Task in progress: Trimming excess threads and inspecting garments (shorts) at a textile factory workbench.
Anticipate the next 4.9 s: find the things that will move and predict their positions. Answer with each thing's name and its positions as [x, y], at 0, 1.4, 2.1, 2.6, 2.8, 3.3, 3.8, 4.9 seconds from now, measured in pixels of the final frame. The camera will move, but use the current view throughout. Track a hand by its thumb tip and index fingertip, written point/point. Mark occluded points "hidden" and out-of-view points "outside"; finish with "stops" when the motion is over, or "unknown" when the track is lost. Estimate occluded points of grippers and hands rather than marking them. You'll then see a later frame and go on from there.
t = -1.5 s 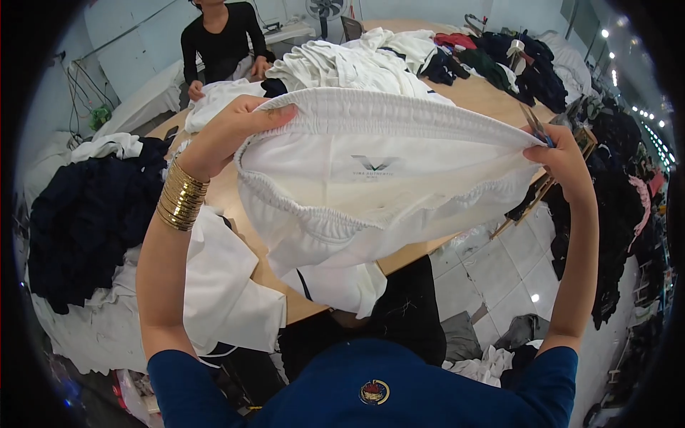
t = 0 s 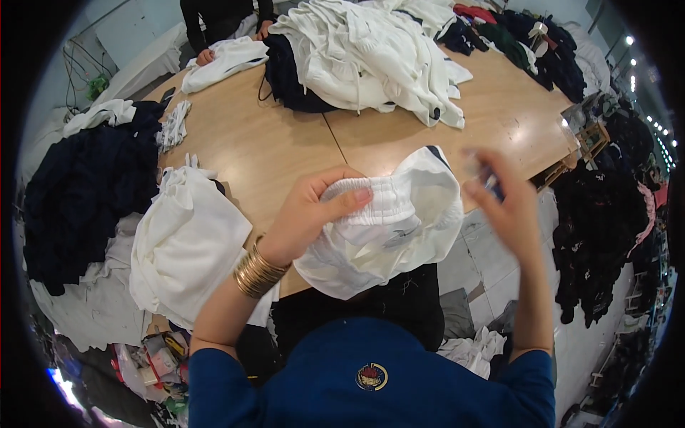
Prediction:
white shorts with navy trim: [380, 223] [404, 216] [403, 216] [402, 222] [402, 223] [405, 223] [394, 227] [406, 218]
blue-handled thread snips: [489, 180] [431, 227] [448, 243] [454, 231] [463, 233] [500, 213] [487, 216] hidden
right hand: [462, 192]/[474, 162] [418, 234]/[436, 220] [416, 243]/[423, 217] [441, 235]/[452, 217] [436, 244]/[450, 223] [471, 217]/[468, 218] [457, 221]/[462, 208] [569, 179]/[565, 190]

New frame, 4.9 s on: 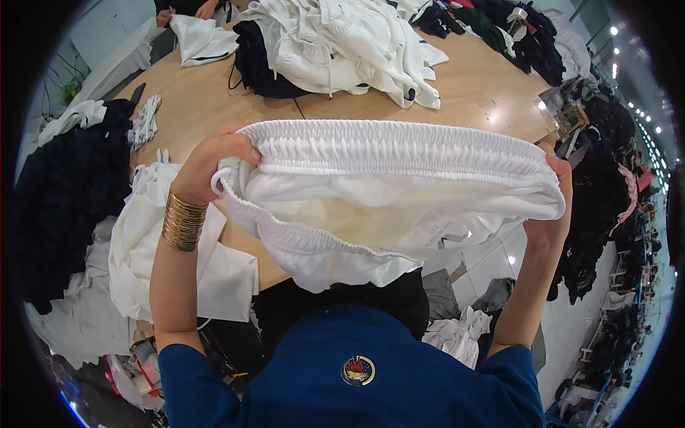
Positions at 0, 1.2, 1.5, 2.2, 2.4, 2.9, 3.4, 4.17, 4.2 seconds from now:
white shorts with navy trim: [380, 198] [401, 188] [410, 191] [374, 113] [339, 108] [323, 168] [316, 165] [442, 210] [472, 216]
blue-handled thread snips: hidden [587, 155] [586, 158] [572, 136] [567, 130] [422, 210] [453, 187] [535, 242] [553, 246]
left hand: [247, 161]/[260, 147] [251, 167]/[276, 157] [232, 161]/[258, 153] [179, 5]/outside [179, 112]/[201, 70] [257, 231]/[260, 203] [255, 236]/[261, 208] [309, 249]/[322, 232] [312, 251]/[324, 234]
right hand: [549, 153]/[545, 165] [562, 151]/[556, 155] [561, 156]/[561, 167] [599, 77]/[598, 76] [544, 102]/[551, 95] [409, 216]/[415, 200] [447, 194]/[447, 174] [520, 243]/[524, 219] [537, 244]/[541, 222]

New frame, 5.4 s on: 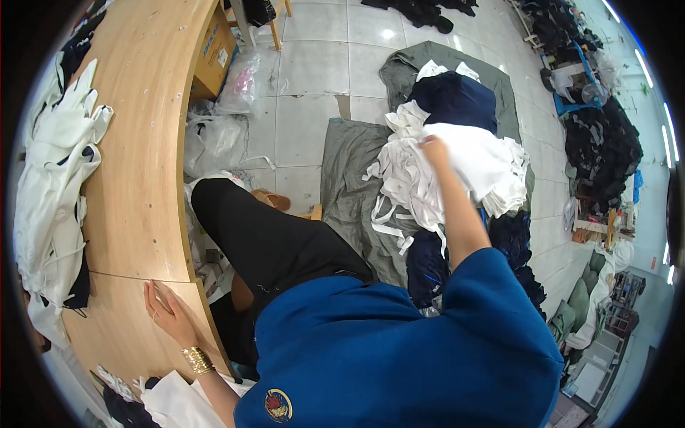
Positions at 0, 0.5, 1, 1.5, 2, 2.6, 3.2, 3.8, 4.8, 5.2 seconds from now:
white shorts with navy trim: [471, 166] [443, 167] hidden hidden hidden hidden hidden hidden hidden hidden
blue-handled thread snips: hidden hidden [99, 207] [143, 312] [152, 315] [152, 313] [152, 314] [152, 315] [149, 312] [147, 308]
left hand: [167, 291]/[152, 279] [171, 290]/[155, 279] [261, 363]/[267, 355] [313, 357]/[324, 360] [290, 355]/[290, 368] [302, 363]/[317, 372] [303, 360]/[316, 373] [296, 362]/[308, 374] [310, 360]/[322, 375] [312, 363]/[323, 378]
right hand: [418, 148]/[428, 141] [349, 156]/[352, 155] [107, 220]/[103, 220] [147, 318]/[148, 318] [155, 320]/[154, 317] [155, 319]/[154, 315] [154, 320]/[153, 316] [155, 320]/[154, 318] [153, 317]/[150, 314] [150, 313]/[146, 310]

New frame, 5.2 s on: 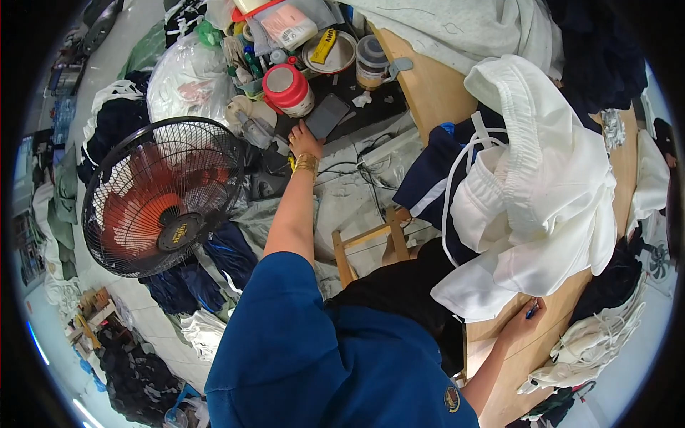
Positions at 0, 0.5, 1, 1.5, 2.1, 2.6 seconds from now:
blue-handled thread snips: [532, 309] [532, 310] [531, 309] [531, 306] [523, 303] [550, 360]
left hand: [322, 140]/[299, 119] [321, 142]/[300, 122] [321, 142]/[301, 121] [332, 147]/[324, 120] [407, 255]/[392, 252] [502, 320]/[524, 315]
right hand: [532, 301]/[537, 297] [533, 301]/[538, 298] [529, 303]/[537, 297] [530, 300]/[536, 295] [523, 299]/[530, 294] [552, 356]/[560, 355]

